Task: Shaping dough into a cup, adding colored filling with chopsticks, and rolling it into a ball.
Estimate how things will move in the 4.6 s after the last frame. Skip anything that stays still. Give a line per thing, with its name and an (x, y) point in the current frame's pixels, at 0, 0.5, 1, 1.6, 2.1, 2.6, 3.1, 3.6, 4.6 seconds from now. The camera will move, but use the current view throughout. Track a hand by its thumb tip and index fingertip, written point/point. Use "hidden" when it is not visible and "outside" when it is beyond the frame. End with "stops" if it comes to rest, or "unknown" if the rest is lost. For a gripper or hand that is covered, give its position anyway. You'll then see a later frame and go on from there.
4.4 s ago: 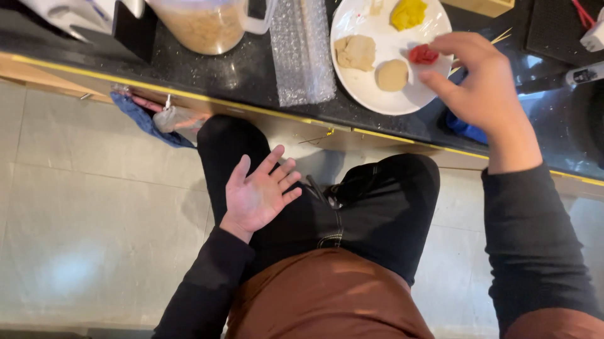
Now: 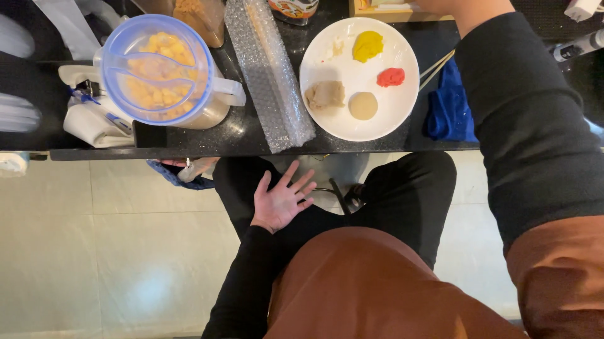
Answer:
wooden dough stamping tool: hidden hidden hidden (562, 164) (571, 165) (556, 161) (542, 159) (530, 154) (514, 149)
left hand: (265, 172)/(296, 162) (265, 172)/(296, 162) (353, 205)/(356, 194) (361, 50)/(365, 41) (358, 50)/(363, 54) (351, 54)/(358, 51) (323, 95)/(324, 88) (363, 48)/(361, 34) (373, 69)/(377, 67)

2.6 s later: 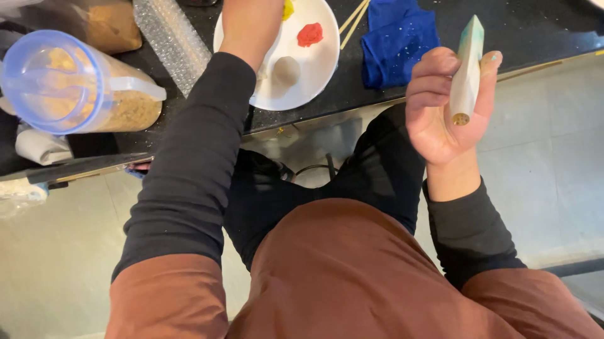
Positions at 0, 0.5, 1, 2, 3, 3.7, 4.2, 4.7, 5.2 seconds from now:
wooden dough stamping tool: (467, 71) (453, 72) (444, 71) (424, 70) (413, 50) (402, 54) (383, 61) (368, 72) (362, 77)
small piece of yellow dough: hidden hidden hidden hidden (320, 62) (327, 57) (326, 78) (325, 98) (329, 103)
left hand: (262, 13)/(266, 7) (253, 64)/(250, 56) (263, 2)/outside (264, 20)/(276, 18) (306, 67)/(312, 52) (316, 75)/(315, 51) (316, 89)/(309, 76) (311, 106)/(311, 97) (310, 130)/(301, 82)
right hand: (499, 57)/(456, 63) (481, 62)/(443, 68) (470, 60)/(435, 67) (447, 61)/(422, 71) (420, 50)/(407, 44) (412, 55)/(400, 45) (395, 58)/(381, 60) (379, 63)/(372, 72) (377, 67)/(364, 71)

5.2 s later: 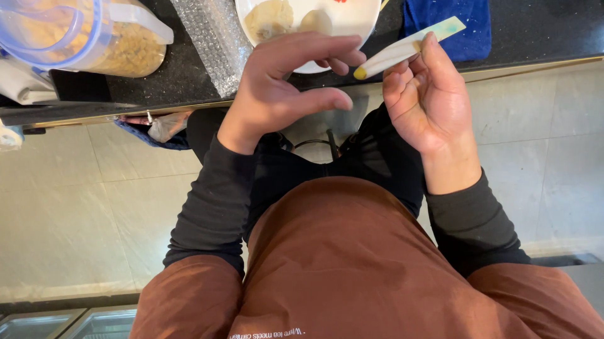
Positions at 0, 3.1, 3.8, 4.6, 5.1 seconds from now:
wooden dough stamping tool: (410, 47) outside outside outside (501, 24)
small piece of yellow dough: (360, 73) (319, 19) stops
left hand: (355, 101)/(357, 41) (319, 44)/(304, 9) (317, 49)/(304, 16) (313, 44)/(304, 15) (366, 77)/(368, 44)
right hand: (431, 37)/(412, 40) outside outside outside/(541, 2) (466, 43)/(502, 47)

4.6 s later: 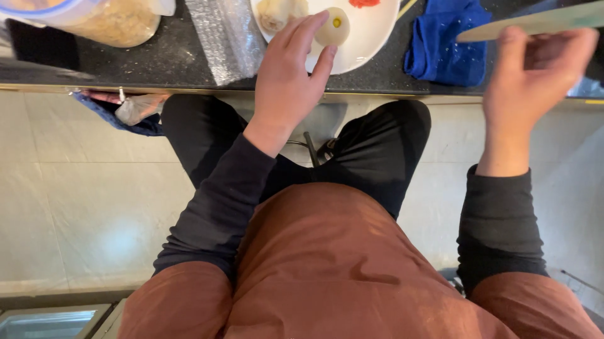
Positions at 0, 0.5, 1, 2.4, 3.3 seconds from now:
wooden dough stamping tool: (538, 22) (501, 58) (548, 81) (567, 79) (522, 44)
left hand: (331, 47)/(326, 16) (376, 88)/(382, 57) (382, 99)/(391, 69) (410, 104)/(417, 84) (368, 100)/(371, 83)
right hand: (517, 28)/(542, 45) (467, 70)/(499, 79) (525, 77)/(559, 73) (597, 73)/(561, 52) (500, 40)/(535, 38)

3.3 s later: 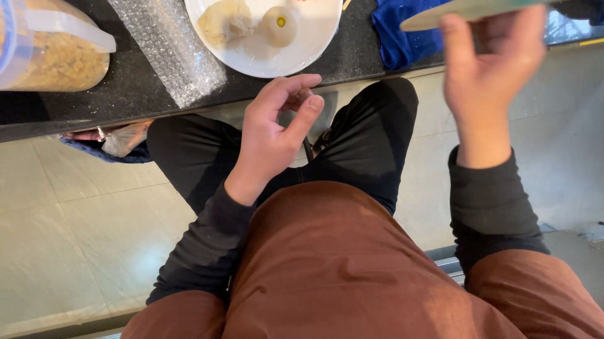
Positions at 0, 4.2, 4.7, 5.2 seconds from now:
left hand: (318, 100)/(320, 81) (254, 120)/(249, 99) (254, 117)/(253, 97) (260, 116)/(258, 97)

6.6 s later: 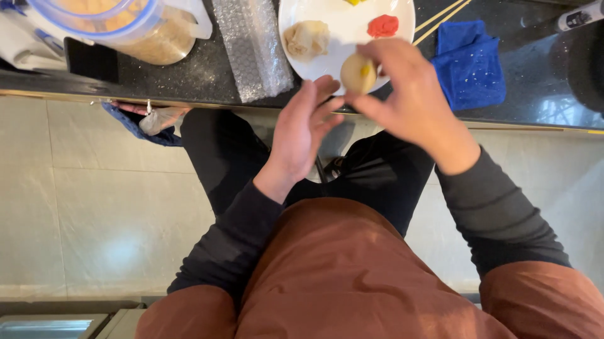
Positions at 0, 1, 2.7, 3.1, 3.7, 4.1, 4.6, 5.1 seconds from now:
round beige dough ball: (359, 73) (325, 92) (269, 176) (263, 190) (291, 244) (313, 267) (323, 262) (326, 272)
pair of wooden chopsticks: (443, 17) (423, 42) hidden hidden (426, 261) (429, 291) (426, 283) (431, 276)
small piece of yellow dough: (365, 71) (330, 91) (269, 173) (263, 187) (296, 243) (316, 270) (328, 267) (331, 277)
left hand: (307, 85)/(330, 80) (308, 55)/(348, 48) (249, 145)/(279, 132) (244, 165)/(272, 147) (267, 239)/(307, 169) (287, 220)/(341, 223) (313, 230)/(356, 217) (314, 245)/(357, 221)
right hand: (347, 93)/(360, 53) (439, 34)/(434, 28) unknown

